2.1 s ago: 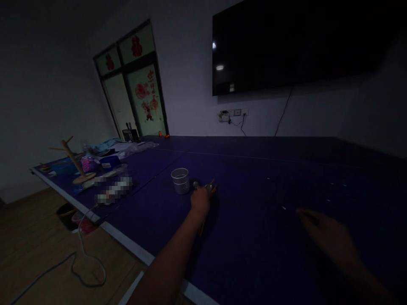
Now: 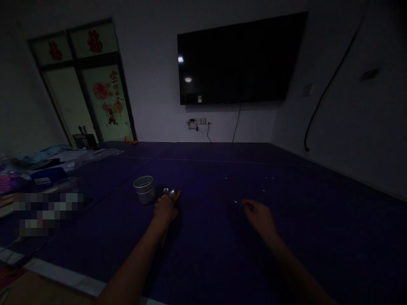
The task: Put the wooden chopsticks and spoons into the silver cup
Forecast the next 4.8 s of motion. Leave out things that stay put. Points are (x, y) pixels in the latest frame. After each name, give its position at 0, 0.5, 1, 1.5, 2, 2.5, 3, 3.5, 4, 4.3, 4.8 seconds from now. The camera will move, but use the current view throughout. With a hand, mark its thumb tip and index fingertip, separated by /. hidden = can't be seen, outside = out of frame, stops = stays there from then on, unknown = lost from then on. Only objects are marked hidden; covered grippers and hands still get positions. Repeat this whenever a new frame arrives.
white ceramic spoon: hidden hidden hidden (211, 201) (213, 206) (204, 197) (205, 197) (202, 196) stops
bundle of wooden chopsticks: (170, 213) (167, 209) (185, 213) (205, 218) (210, 222) (209, 220) (208, 221) (204, 219) (202, 218) (204, 218) (209, 219)
right hand: (244, 203)/(240, 203) (244, 202)/(240, 203) (243, 202)/(239, 201) (230, 207)/(225, 205) (215, 216)/(210, 213) (220, 222)/(212, 214) (221, 221)/(215, 210) (216, 222)/(208, 212) (210, 218)/(203, 219) (209, 213)/(210, 226) (207, 214)/(207, 221)

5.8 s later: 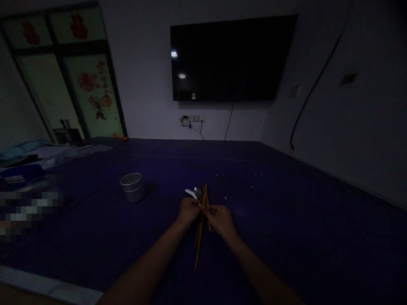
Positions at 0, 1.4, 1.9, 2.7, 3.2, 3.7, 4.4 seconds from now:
white ceramic spoon: (191, 193) (200, 194) (201, 194) (199, 194) (195, 194) stops
bundle of wooden chopsticks: (203, 216) (210, 220) (214, 223) (215, 224) (216, 224) (217, 225) (222, 223)
left hand: (202, 209)/(204, 205) (203, 212)/(206, 205) (200, 213)/(206, 208) (197, 209)/(198, 208) (194, 208)/(195, 207) stops
right hand: (202, 207)/(202, 215) (208, 208)/(211, 219) (212, 209)/(215, 219) (216, 210)/(217, 215) (205, 216)/(210, 216) (206, 218)/(209, 219) (231, 211)/(233, 217)

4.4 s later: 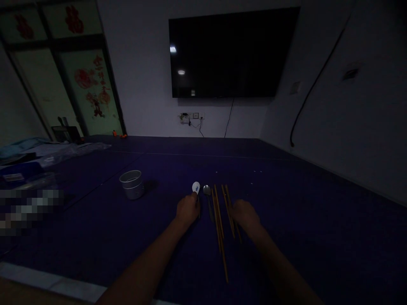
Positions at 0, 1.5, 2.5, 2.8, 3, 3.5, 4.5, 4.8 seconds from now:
silver metal cup: (132, 185) (132, 185) (132, 185) (131, 181) (136, 173) (220, 192) (242, 194) (240, 196)
metal spoon: (207, 191) (197, 188) stops
bundle of wooden chopsticks: (222, 219) (216, 218) (204, 217) stops
left hand: (196, 204)/(196, 201) (199, 206)/(199, 207) (147, 181)/(107, 184) (143, 182)/(109, 184) (151, 176)/(118, 175) (222, 210)/(203, 176) (205, 231)/(203, 200) (205, 226)/(203, 200)
right hand: (230, 207)/(233, 213) (221, 207)/(224, 216) (209, 209)/(206, 211) (207, 209)/(204, 213) (210, 200)/(210, 199) (213, 200)/(230, 171) (233, 196)/(255, 176) (232, 198)/(255, 175)

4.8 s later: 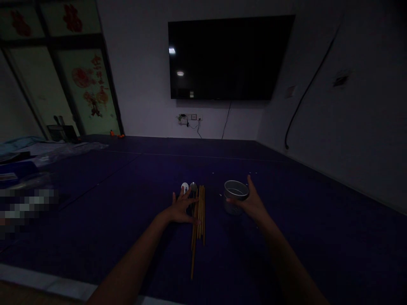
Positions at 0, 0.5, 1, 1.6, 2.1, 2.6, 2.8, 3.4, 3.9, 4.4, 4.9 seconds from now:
left hand: (201, 226)/(199, 200) (201, 221)/(199, 204) (195, 206)/(197, 208) (195, 208)/(198, 204) (194, 209)/(199, 207) (196, 210)/(199, 213) (199, 212)/(201, 211) (197, 212)/(201, 212) (197, 212)/(202, 208) unknown
right hand: (228, 198)/(250, 176) (231, 189)/(251, 172) (193, 220)/(194, 223) (195, 215)/(195, 218) (195, 214)/(196, 216) (198, 209)/(197, 207) (200, 209)/(199, 211) (197, 210)/(198, 216) (196, 213)/(199, 222) (193, 216)/(197, 219) (192, 214)/(196, 212)

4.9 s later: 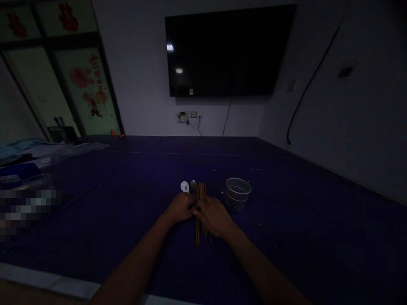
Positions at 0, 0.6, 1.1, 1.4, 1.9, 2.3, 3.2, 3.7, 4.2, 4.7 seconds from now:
left hand: (195, 208)/(195, 212) (199, 208)/(205, 205) (199, 207)/(205, 200) (198, 207)/(205, 200) (198, 205)/(205, 199) (198, 206)/(204, 199) (199, 206)/(206, 200) stops
right hand: (193, 212)/(197, 210) (199, 206)/(199, 212) (203, 204)/(201, 209) (202, 204)/(202, 213) (204, 203)/(204, 214) (203, 204)/(203, 216) (204, 205)/(202, 210) (209, 205)/(204, 204) (209, 210)/(209, 202) (207, 209)/(206, 201)

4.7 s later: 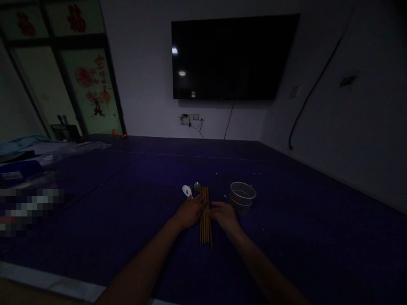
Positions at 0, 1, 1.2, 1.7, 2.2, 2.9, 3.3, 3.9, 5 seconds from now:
small bunch of wooden chopsticks: hidden (207, 216) (208, 216) (210, 215) (285, 157) (257, 179) (255, 180) (256, 182) (252, 183)
right hand: (209, 212)/(209, 204) (207, 210)/(206, 203) (207, 211)/(206, 203) (209, 210)/(207, 199) (264, 170)/(270, 159) (250, 180)/(252, 181) (251, 181)/(250, 185) (247, 179)/(245, 187) (253, 177)/(257, 174)

